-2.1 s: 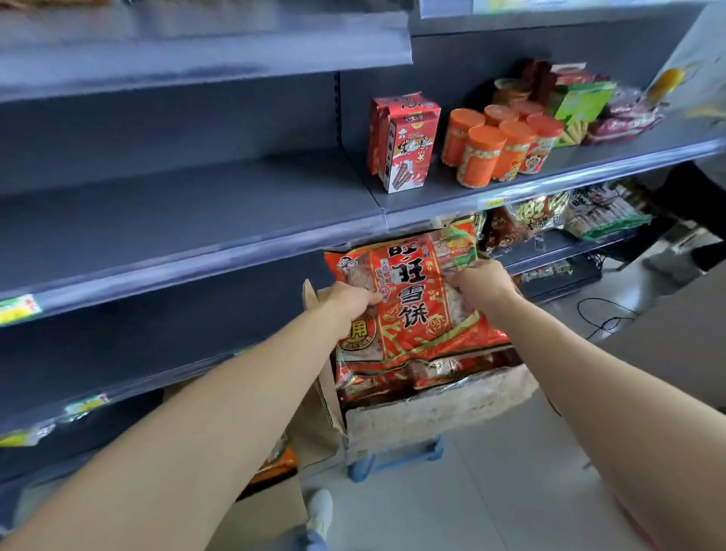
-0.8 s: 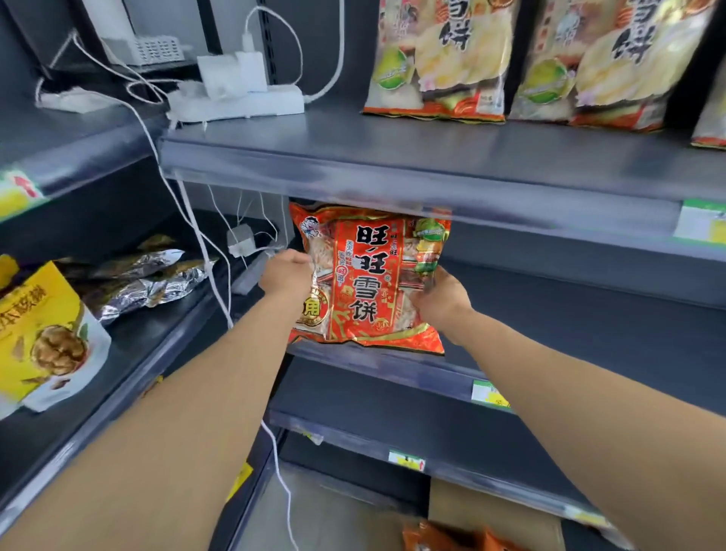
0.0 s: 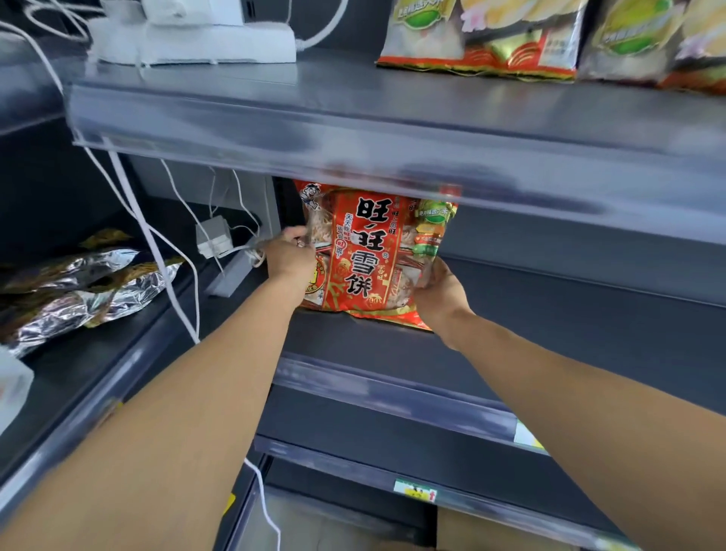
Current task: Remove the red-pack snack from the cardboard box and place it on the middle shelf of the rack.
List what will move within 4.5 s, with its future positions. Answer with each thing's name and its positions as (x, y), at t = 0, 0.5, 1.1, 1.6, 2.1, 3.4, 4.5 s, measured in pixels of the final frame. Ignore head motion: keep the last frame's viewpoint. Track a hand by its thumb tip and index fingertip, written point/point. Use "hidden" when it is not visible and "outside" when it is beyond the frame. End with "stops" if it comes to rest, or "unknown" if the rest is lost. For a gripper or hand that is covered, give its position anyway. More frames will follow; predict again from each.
red rice cracker pack: outside outside outside outside outside outside (641, 329)
left hand: (307, 246)/(305, 230) (457, 316)/(457, 300) outside outside outside outside (551, 320)/(539, 295)
right hand: (417, 282)/(413, 261) (547, 350)/(532, 323) unknown

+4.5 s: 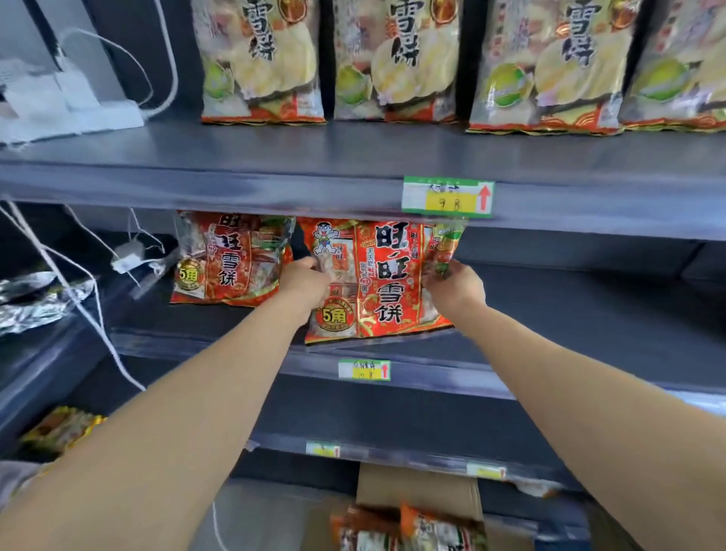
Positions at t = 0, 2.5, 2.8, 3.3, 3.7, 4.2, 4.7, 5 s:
red rice cracker pack: (380, 278) hidden hidden hidden hidden (410, 257) (410, 257) hidden
red rice cracker pack: hidden outside outside outside outside (666, 405) (431, 297) (386, 274)
left hand: (324, 280)/(325, 266) outside outside unknown
right hand: (434, 265)/(430, 278) outside outside outside outside outside (465, 296)/(474, 287) (425, 269)/(453, 248)

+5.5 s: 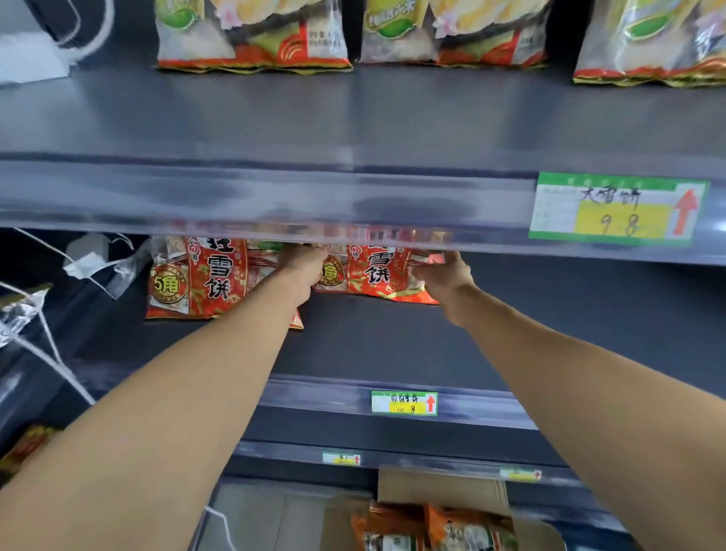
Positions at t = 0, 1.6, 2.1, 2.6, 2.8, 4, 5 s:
red rice cracker pack: (378, 267) hidden hidden hidden hidden (398, 256) (398, 256)
red rice cracker pack: outside outside outside outside outside outside (600, 270)
left hand: (324, 252)/(326, 253) outside unknown
right hand: (415, 269)/(434, 252) outside unknown

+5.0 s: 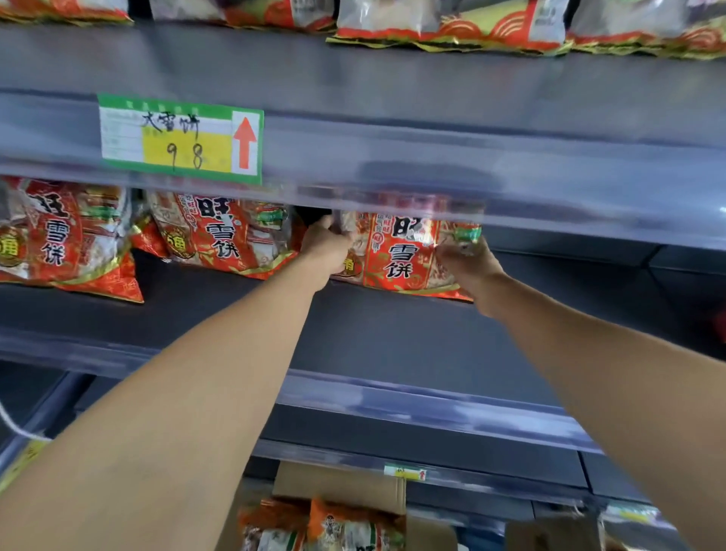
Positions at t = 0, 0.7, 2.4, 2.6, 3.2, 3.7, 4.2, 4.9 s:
red rice cracker pack: (403, 248) (388, 239) hidden hidden hidden (388, 206) stops
red rice cracker pack: hidden hidden outside outside outside outside (434, 496) (386, 276)
left hand: (354, 230)/(345, 218) (329, 245)/(315, 224) outside outside outside outside (297, 427)/(289, 431) (330, 273)/(313, 245)
right hand: (433, 246)/(440, 242) (435, 258)/(446, 247) outside outside outside outside (545, 528)/(550, 493) (442, 294)/(434, 287)

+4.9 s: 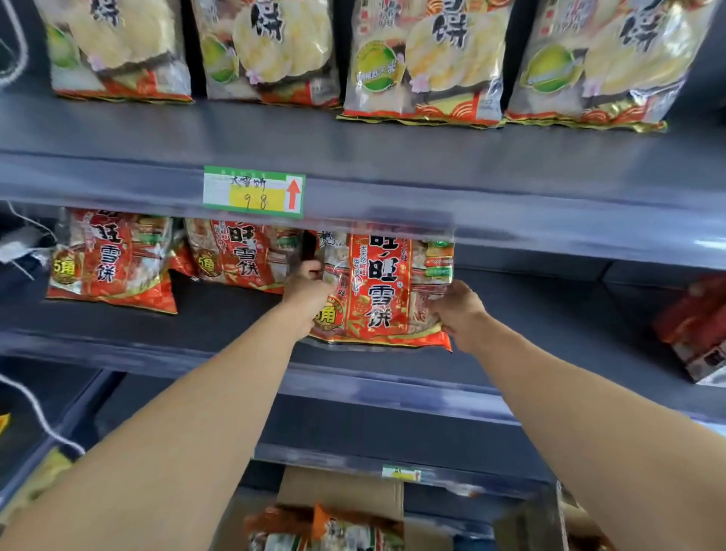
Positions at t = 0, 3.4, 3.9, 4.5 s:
red rice cracker pack: (380, 286) (362, 273) stops
red rice cracker pack: hidden outside (615, 359) (523, 281)
left hand: (336, 284)/(322, 263) outside (584, 371)/(548, 329) (488, 260)/(478, 244)
right hand: (425, 301)/(419, 295) outside outside (583, 278)/(616, 261)

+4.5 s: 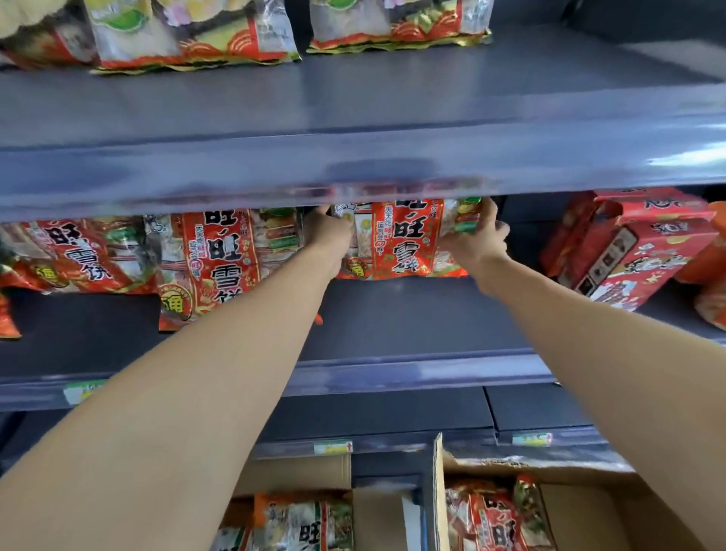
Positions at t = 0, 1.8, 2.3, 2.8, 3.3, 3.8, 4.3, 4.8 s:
red rice cracker pack: (403, 236) hidden hidden (384, 203) (384, 203) (384, 203) hidden hidden
red rice cracker pack: (496, 520) (485, 539) (485, 539) (531, 533) (571, 447) (433, 295) (400, 251) (398, 251)
left hand: (343, 220)/(336, 204) (483, 521)/(466, 515) (487, 533)/(450, 509) outside/(493, 499) (574, 523)/(581, 492) (400, 339)/(347, 278) (356, 254)/(329, 215) (347, 261)/(326, 225)
right hand: (444, 224)/(480, 199) (546, 531)/(552, 529) (530, 540)/(532, 543) outside outside (529, 343)/(534, 303) (442, 257)/(450, 224) (456, 268)/(465, 234)

